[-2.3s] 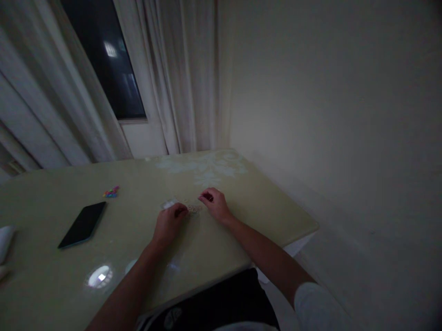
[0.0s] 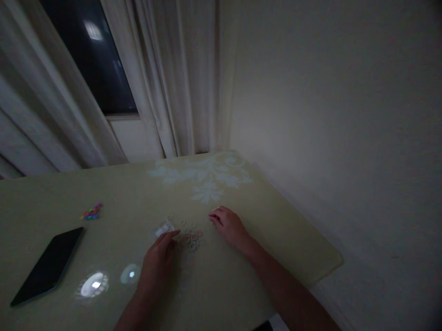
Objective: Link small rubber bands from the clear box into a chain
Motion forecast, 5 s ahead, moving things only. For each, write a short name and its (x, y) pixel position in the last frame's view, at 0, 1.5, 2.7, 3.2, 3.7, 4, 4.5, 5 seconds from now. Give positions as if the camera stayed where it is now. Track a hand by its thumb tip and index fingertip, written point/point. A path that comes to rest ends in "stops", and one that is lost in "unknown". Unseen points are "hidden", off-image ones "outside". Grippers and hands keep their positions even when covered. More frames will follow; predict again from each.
left hand: (173, 243)/(181, 232) (190, 252)/(195, 238) (186, 250)/(189, 235) (190, 239)/(195, 238) (183, 238)/(190, 231) (183, 236)/(189, 234) (185, 249)/(191, 232) (192, 238)/(197, 237)
right hand: (210, 216)/(207, 218) (196, 252)/(190, 235) (195, 251)/(194, 223) (195, 238)/(192, 238) (197, 229)/(193, 228) (200, 226)/(194, 224) (196, 253)/(196, 222) (196, 239)/(189, 234)

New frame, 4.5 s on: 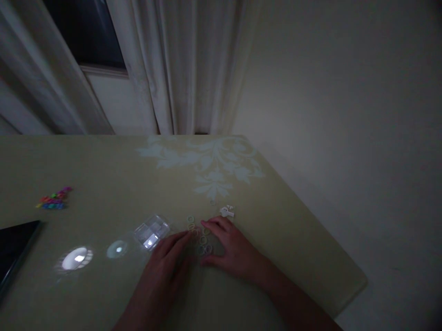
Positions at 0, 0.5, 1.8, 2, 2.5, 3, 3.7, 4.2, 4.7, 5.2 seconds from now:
bunch of light blue rubber bands: hidden hidden hidden hidden hidden hidden (192, 251) (185, 248) (179, 250) (190, 259)
left hand: (184, 256)/(192, 235) (195, 244)/(199, 241) (195, 250)/(198, 236) (182, 255)/(186, 246) (180, 254)/(184, 257) (188, 266)/(193, 269) (186, 256)/(193, 252) (181, 254)/(185, 248) (173, 252)/(177, 249) (185, 262)/(191, 256)
right hand: (199, 264)/(199, 224) (198, 244)/(190, 237) (217, 219)/(210, 206) (215, 220)/(211, 212) (225, 211)/(220, 206) (224, 212)/(221, 216) (206, 243)/(205, 247) (195, 260)/(196, 257) (194, 264)/(194, 264) (204, 243)/(203, 246)

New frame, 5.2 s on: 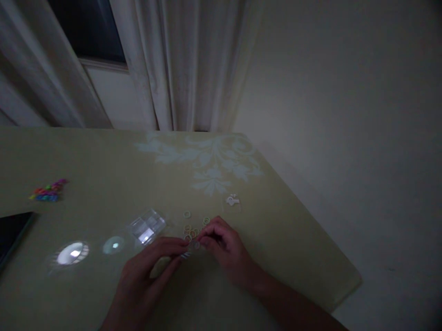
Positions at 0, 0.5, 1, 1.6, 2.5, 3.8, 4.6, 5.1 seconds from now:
bunch of light blue rubber bands: (185, 254) (179, 250) (190, 257) (176, 245) (182, 250) (178, 250) (184, 253) (186, 251)
left hand: (180, 256)/(187, 250) (175, 249)/(177, 247) (185, 259)/(193, 253) (171, 248)/(176, 240) (177, 249)/(185, 245) (175, 252)/(180, 246) (182, 256)/(186, 249) (178, 254)/(188, 249)
right hand: (200, 238)/(199, 241) (200, 246)/(200, 242) (193, 257)/(195, 259) (195, 246)/(191, 243) (202, 249)/(203, 248) (196, 242)/(193, 242) (211, 222)/(207, 220) (212, 222)/(210, 222)

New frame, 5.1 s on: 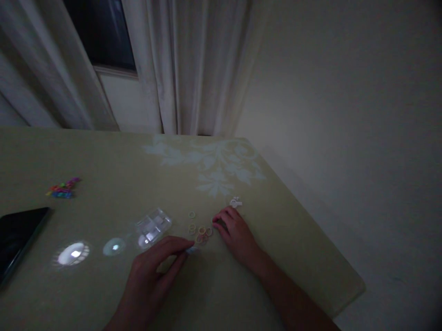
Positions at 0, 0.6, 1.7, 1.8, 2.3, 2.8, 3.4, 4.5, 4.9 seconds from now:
bunch of light blue rubber bands: (191, 249) (189, 250) (173, 235) (172, 236) (173, 237) (169, 238) hidden (151, 232) hidden
left hand: (184, 251)/(193, 247) (183, 249)/(192, 243) (171, 239)/(175, 232) (172, 239)/(175, 232) (171, 242)/(176, 231) (169, 240)/(170, 232) (141, 232)/(153, 226) (156, 256)/(171, 261) (170, 241)/(174, 238)
right hand: (215, 223)/(213, 224) (212, 223)/(213, 223) (188, 213)/(191, 213) (191, 219)/(193, 216) (185, 226)/(187, 226) (173, 235)/(175, 236) (202, 202)/(202, 202) (187, 268)/(191, 262) (186, 240)/(185, 236)

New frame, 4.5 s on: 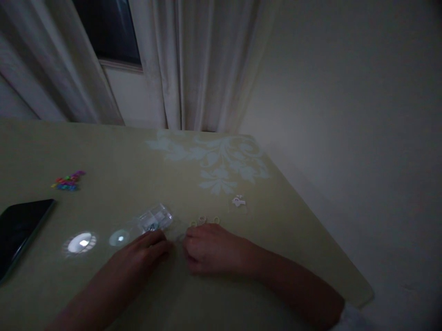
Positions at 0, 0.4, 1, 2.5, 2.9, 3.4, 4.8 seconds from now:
bunch of pale pink rubber bands: hidden (179, 233) (175, 238) (170, 233) (173, 238) (179, 244) (176, 238)
left hand: (158, 252)/(172, 257) (171, 238)/(176, 235) (169, 239)/(173, 234) (166, 236)/(170, 228) (169, 237)/(174, 231) (174, 241)/(179, 240) (170, 238)/(176, 234)
right hand: (188, 265)/(193, 259) (187, 237)/(187, 234) (171, 251)/(177, 241) (205, 254)/(204, 252) (211, 239)/(210, 238) (198, 261)/(197, 255) (195, 235)/(194, 234)

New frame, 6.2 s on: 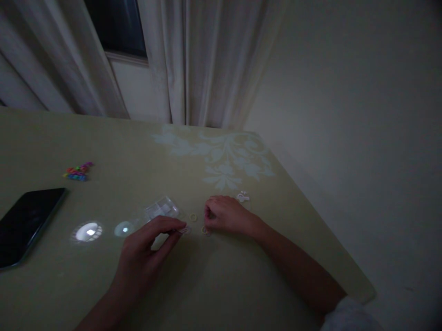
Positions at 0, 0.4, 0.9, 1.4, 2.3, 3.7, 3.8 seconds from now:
bunch of pale pink rubber bands: (184, 230) (184, 232) (162, 207) hidden hidden (171, 212) (171, 212)
left hand: (178, 231)/(183, 227) (179, 232)/(184, 227) (158, 210)/(162, 206) (159, 221)/(173, 209) (157, 225)/(174, 210) (198, 242)/(202, 242) (196, 242)/(202, 244)
right hand: (208, 220)/(209, 218) (184, 240)/(188, 235) (193, 204)/(196, 206) (216, 216)/(214, 216) (221, 217)/(217, 217) (211, 239)/(213, 243) (211, 240)/(213, 244)

